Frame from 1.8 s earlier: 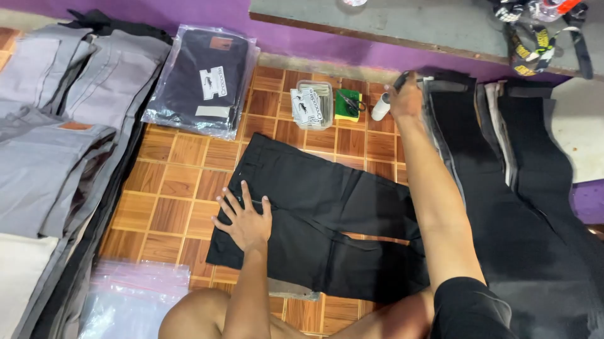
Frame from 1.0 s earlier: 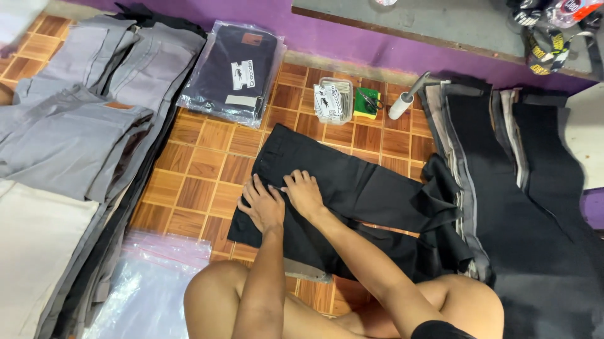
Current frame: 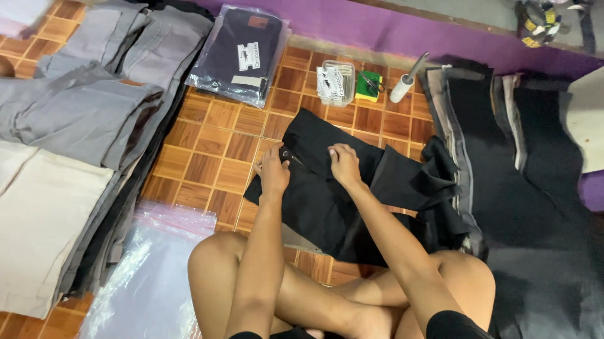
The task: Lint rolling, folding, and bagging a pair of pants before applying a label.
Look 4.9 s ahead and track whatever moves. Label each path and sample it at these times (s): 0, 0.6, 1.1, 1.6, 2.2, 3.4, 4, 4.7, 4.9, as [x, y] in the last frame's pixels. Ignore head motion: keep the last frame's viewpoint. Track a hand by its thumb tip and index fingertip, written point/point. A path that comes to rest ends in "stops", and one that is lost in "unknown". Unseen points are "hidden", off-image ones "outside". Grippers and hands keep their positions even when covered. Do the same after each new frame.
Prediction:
black pants: [344, 193] [342, 185] [359, 193] [371, 199] [374, 213] [332, 193] [310, 180] [302, 172] [290, 167]
left hand: [288, 162]/[284, 146] [267, 178]/[259, 175] [327, 133]/[326, 121] [335, 180]/[334, 164] [352, 183]/[340, 178] [284, 152]/[288, 152] [267, 157]/[260, 171] [236, 152]/[249, 149] [201, 154]/[207, 147]
right hand: [331, 151]/[328, 149] [353, 136]/[359, 129] [350, 178]/[348, 149] [334, 211]/[329, 194] [352, 175]/[356, 167] [354, 204]/[356, 192] [371, 202]/[374, 192] [359, 217]/[371, 207] [362, 207]/[373, 192]

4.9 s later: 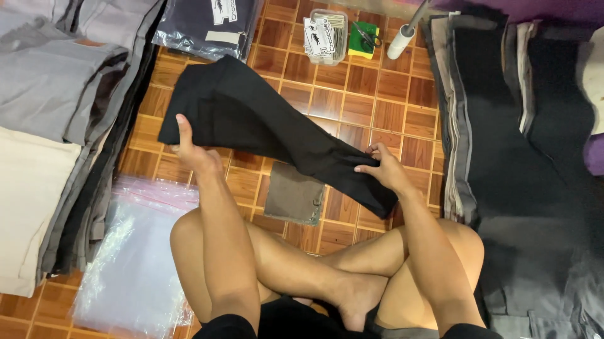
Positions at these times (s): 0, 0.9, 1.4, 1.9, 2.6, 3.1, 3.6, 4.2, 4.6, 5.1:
black pants: [278, 127] [288, 124] [285, 130] [289, 129] [288, 132] [282, 137] [285, 137] [290, 135] [286, 135] [281, 124]
left hand: [171, 116]/[179, 107] [341, 149]/[343, 125] [316, 145]/[304, 126] [302, 148]/[279, 127] [307, 132]/[304, 140] [337, 146]/[312, 137] [340, 149]/[318, 142] [364, 180]/[367, 165] [343, 167]/[357, 153] [305, 154]/[302, 150]
right hand: [357, 169]/[370, 153] [409, 139]/[426, 130] [412, 150]/[425, 150] [430, 151]/[433, 150] [382, 143]/[378, 135] [369, 155]/[375, 137] [401, 149]/[412, 135] [417, 139]/[407, 144] [408, 157]/[424, 146] [416, 153]/[417, 154]

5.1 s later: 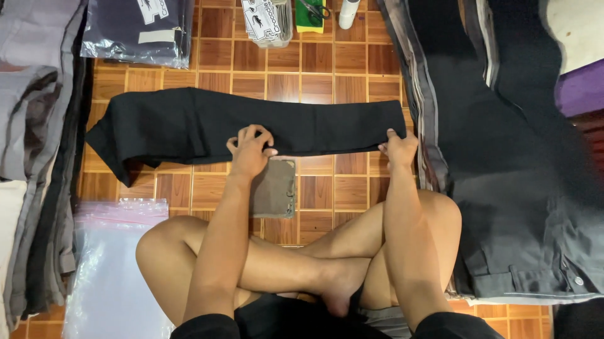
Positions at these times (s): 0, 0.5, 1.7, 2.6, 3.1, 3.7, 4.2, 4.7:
black pants: [243, 124] [237, 120] [228, 141] [235, 139] [235, 137] [235, 135] [238, 135] [243, 136]
left hand: [273, 153]/[269, 148] [240, 136]/[236, 139] [286, 128]/[283, 125] [288, 126]/[290, 117] [309, 140]/[310, 119] [333, 159]/[337, 139] [334, 164]/[348, 144] [304, 142]/[307, 123]
right hand: [392, 130]/[394, 130] [375, 127]/[373, 129] [375, 134]/[372, 124] [332, 135]/[334, 119] [372, 137]/[396, 140] [336, 134]/[370, 144] [372, 138]/[374, 144] [395, 139]/[394, 144]

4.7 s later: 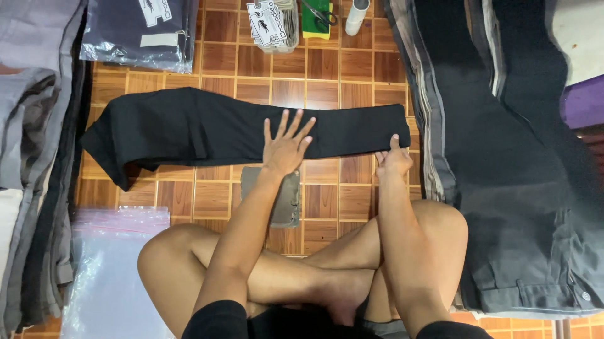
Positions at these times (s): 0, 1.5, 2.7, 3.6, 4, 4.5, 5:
black pants: [245, 132] [256, 130] [248, 121] [241, 122] [252, 119] [263, 116] [233, 114]
left hand: [308, 139]/[312, 120] [201, 124]/[201, 118] [141, 148]/[143, 153] [232, 124]/[216, 104] [337, 147]/[340, 123] [348, 145]/[340, 117] [322, 118]/[307, 103]
right hand: [399, 136]/[398, 141] [406, 135]/[402, 149] [309, 147]/[306, 146] [361, 136]/[356, 134] [412, 130]/[402, 147] [408, 124]/[427, 133] [348, 131]/[339, 117]

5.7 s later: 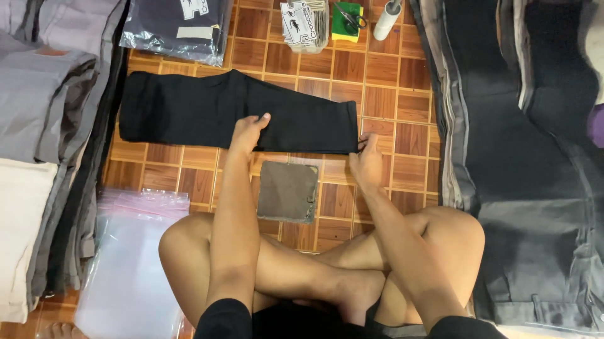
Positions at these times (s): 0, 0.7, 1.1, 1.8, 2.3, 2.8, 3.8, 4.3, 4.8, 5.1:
black pants: [241, 111] [266, 120] [270, 121] [276, 117] [275, 119] [300, 120] [302, 123] [288, 120] [319, 114] [317, 119]
left hand: [268, 115]/[258, 118] [298, 116]/[288, 107] [302, 131]/[297, 109] [333, 137]/[333, 114] [332, 137]/[332, 114] [324, 130]/[320, 106] [357, 137]/[357, 118] [382, 141]/[366, 116] [357, 109]/[336, 116] [291, 120]/[298, 116]
right hand: [353, 150]/[362, 139] [374, 140]/[387, 141] [379, 143]/[397, 141] [341, 141]/[340, 119] [381, 130]/[393, 132] [345, 137]/[356, 119] [409, 139]/[428, 138] [397, 122]/[391, 122] [373, 147]/[362, 144] [394, 144]/[380, 139]

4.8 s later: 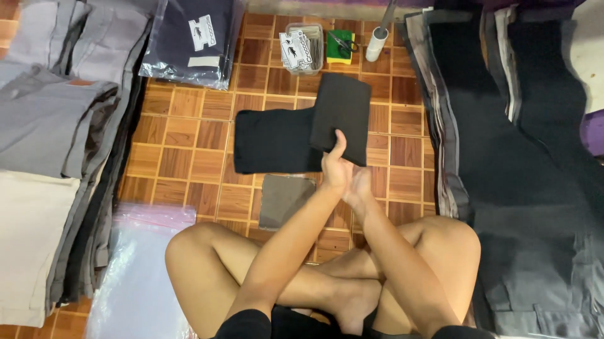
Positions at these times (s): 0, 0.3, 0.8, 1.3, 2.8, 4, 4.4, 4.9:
black pants: [310, 132] [307, 137] [304, 142] [317, 140] [310, 140] [322, 129] [321, 137] [321, 140]
left hand: [340, 126]/[325, 134] [283, 138]/[290, 134] [257, 152]/[255, 151] [266, 147]/[261, 146] [304, 145]/[299, 120] [270, 132]/[275, 123] [284, 129]/[281, 120] [317, 138]/[318, 119]
right hand: [363, 163]/[352, 160] [382, 159]/[370, 155] [365, 150]/[371, 159] [370, 156]/[379, 157] [331, 150]/[327, 132] [374, 137]/[370, 129] [358, 141]/[361, 131] [377, 135]/[390, 119]

